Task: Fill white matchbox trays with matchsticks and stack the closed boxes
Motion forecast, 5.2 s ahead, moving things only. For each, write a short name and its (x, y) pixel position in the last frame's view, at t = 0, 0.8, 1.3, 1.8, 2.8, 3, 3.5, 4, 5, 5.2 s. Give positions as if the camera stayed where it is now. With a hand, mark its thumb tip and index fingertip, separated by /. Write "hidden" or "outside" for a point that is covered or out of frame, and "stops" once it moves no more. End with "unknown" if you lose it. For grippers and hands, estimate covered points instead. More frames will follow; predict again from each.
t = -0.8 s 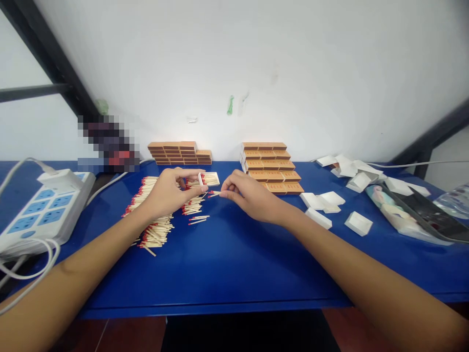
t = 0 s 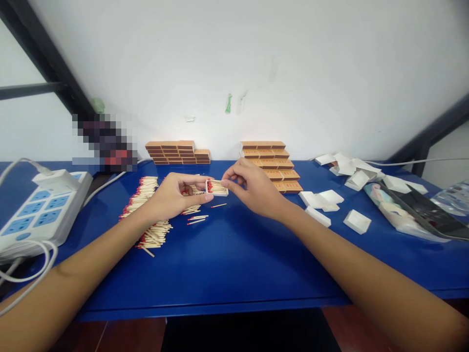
white matchbox tray: (217, 187) (209, 176) (218, 190) (219, 192) (218, 188) (218, 187) (224, 191) (234, 175) (258, 160) (254, 164)
orange matchbox sleeve: (185, 143) (185, 143) (185, 143) (185, 143) (185, 143) (185, 143) (185, 143) (182, 140) (225, 185) (223, 186)
red-tipped matchstick: (219, 205) (217, 206) (220, 184) hidden hidden hidden hidden hidden hidden hidden
left hand: (216, 199)/(214, 184) (209, 187)/(205, 177) (217, 199)/(215, 184) (217, 201)/(218, 188) (216, 196)/(214, 185) (214, 193)/(213, 187) (214, 196)/(212, 166) (190, 141)/(186, 139) (231, 197)/(231, 192) (228, 191)/(227, 176)
right hand: (224, 181)/(225, 185) (221, 201)/(224, 201) (222, 184)/(225, 186) (218, 188)/(222, 188) (305, 188)/(308, 192) (265, 182)/(269, 180) (227, 201)/(225, 190) (238, 185)/(239, 175) (260, 169)/(265, 165) (254, 173)/(259, 170)

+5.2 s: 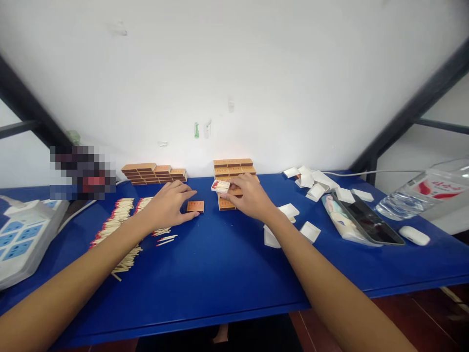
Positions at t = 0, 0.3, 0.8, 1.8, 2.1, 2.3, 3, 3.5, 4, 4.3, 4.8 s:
white matchbox tray: (221, 186) (217, 190) (209, 196) (207, 201) (207, 205) hidden hidden hidden hidden hidden hidden
orange matchbox sleeve: (195, 206) (193, 199) (190, 202) (191, 203) (197, 206) (197, 205) (208, 201) (235, 194) (228, 215) stops
left hand: (198, 212)/(199, 197) (197, 208)/(191, 198) (192, 212)/(188, 196) (192, 212)/(191, 197) (197, 217)/(197, 199) (196, 215)/(194, 198) (200, 216)/(197, 195) (196, 214)/(198, 205) (198, 218)/(199, 210) (195, 216)/(197, 208) (194, 214)/(196, 206)
right hand: (221, 195)/(226, 190) (218, 198)/(227, 199) (210, 206)/(216, 200) (209, 211)/(208, 201) (202, 214)/(199, 201) (197, 215)/(199, 190) (213, 204)/(211, 196) (234, 198)/(236, 192) (234, 221)/(236, 213) (235, 219)/(237, 211) (263, 233)/(279, 226)

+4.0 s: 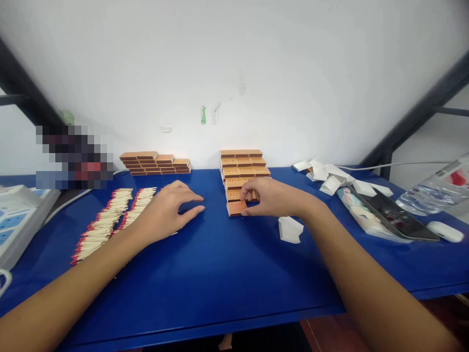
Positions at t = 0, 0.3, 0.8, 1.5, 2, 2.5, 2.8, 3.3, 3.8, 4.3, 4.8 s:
white matchbox tray: hidden hidden hidden (290, 216) (219, 180) (172, 190) (156, 184) (168, 200) (165, 198) (179, 213) (182, 217)
small bunch of matchsticks: (169, 233) (169, 233) (169, 233) (169, 233) (169, 233) (169, 233) (168, 234) (178, 235) (178, 234) (184, 209) (185, 219)
left hand: (204, 208)/(205, 201) (201, 206)/(202, 199) (200, 204)/(201, 196) (183, 190)/(183, 186) (199, 209)/(198, 192) (173, 199)/(176, 187) (157, 193)/(154, 180) (170, 210)/(168, 196) (169, 206)/(165, 195) (180, 224)/(181, 206) (185, 229)/(184, 212)
right hand: (244, 213)/(246, 205) (244, 211)/(246, 203) (277, 227)/(296, 218) (283, 227)/(294, 219) (223, 180)/(229, 177) (170, 200)/(182, 192) (168, 239)/(175, 231) (180, 235)/(186, 236) (185, 232)/(191, 235) (193, 208)/(198, 211) (193, 217)/(198, 220)

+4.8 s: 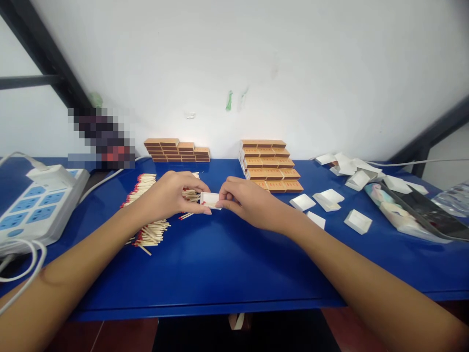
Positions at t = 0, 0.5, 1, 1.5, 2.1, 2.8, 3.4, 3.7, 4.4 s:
white matchbox tray: (210, 200) (210, 199) (192, 176) (192, 177) (200, 184) (208, 194) (213, 198) (213, 197) (211, 192)
small bunch of matchsticks: hidden hidden hidden (191, 217) (199, 222) (213, 191) (214, 201) (213, 200) hidden
left hand: (214, 213)/(210, 196) (213, 211)/(211, 194) (196, 184)/(190, 173) (196, 186)/(190, 174) (201, 192)/(198, 178) (211, 205)/(206, 189) (218, 210)/(212, 193) (216, 210)/(211, 192) (214, 204)/(210, 186)
right hand: (220, 202)/(225, 205) (215, 198)/(215, 202) (203, 209)/(200, 207) (195, 216)/(198, 218) (205, 220)/(209, 223) (220, 190)/(222, 193) (217, 198)/(219, 200) (218, 196)/(220, 199) (218, 193)/(220, 195)

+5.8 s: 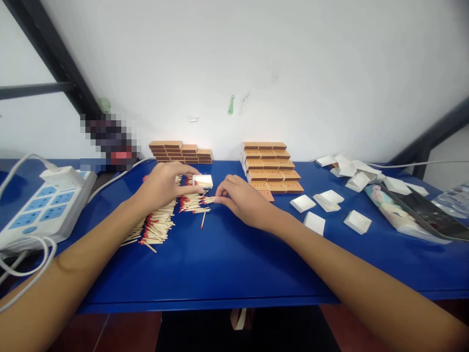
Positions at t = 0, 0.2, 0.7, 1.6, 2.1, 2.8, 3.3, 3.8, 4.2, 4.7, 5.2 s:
white matchbox tray: (203, 181) (206, 186) (215, 190) (215, 190) (216, 192) (219, 195) (219, 197) (216, 193) (205, 179) (204, 181) (213, 188)
small bunch of matchsticks: (209, 200) (216, 187) (215, 186) (219, 185) (217, 191) hidden hidden hidden hidden hidden hidden
small bunch of matchsticks: hidden hidden hidden hidden hidden hidden hidden hidden (201, 209) (208, 199) (214, 183)
left hand: (204, 190)/(200, 177) (209, 196)/(204, 180) (216, 200)/(211, 185) (215, 200)/(210, 185) (218, 203)/(214, 187) (219, 206)/(216, 189) (220, 208)/(218, 191) (217, 204)/(213, 187) (208, 186)/(200, 176) (209, 188)/(200, 177) (215, 198)/(209, 182)
right hand: (215, 197)/(218, 200) (223, 187)/(226, 189) (222, 185)/(225, 185) (227, 185)/(230, 189) (222, 189)/(221, 193) (220, 189)/(220, 193) (217, 194)/(221, 196) (220, 189)/(223, 194) (210, 211)/(209, 210) (217, 195)/(219, 199) (223, 184)/(223, 187)

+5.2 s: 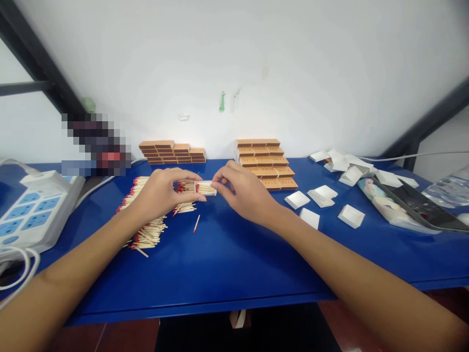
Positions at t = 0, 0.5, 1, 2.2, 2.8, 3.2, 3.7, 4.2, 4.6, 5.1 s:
white matchbox tray: (206, 188) (195, 179) (193, 177) (208, 195) (197, 181) (196, 184) (198, 182) (202, 191) (195, 181) (193, 180)
small bunch of matchsticks: hidden hidden (187, 214) (209, 195) hidden hidden hidden hidden hidden hidden
left hand: (208, 198)/(202, 182) (197, 187)/(191, 175) (195, 184)/(190, 175) (210, 208)/(205, 189) (201, 187)/(192, 179) (201, 192)/(194, 180) (201, 189)/(193, 179) (205, 199)/(199, 185) (199, 189)/(190, 178) (196, 187)/(188, 176)
right hand: (215, 184)/(215, 187) (195, 217)/(198, 220) (192, 213)/(198, 214) (213, 192)/(216, 195) (215, 195)/(215, 196) (217, 197)/(219, 201) (212, 194)/(210, 196) (213, 191)/(213, 195) (210, 188)/(212, 191) (215, 189)/(210, 192)

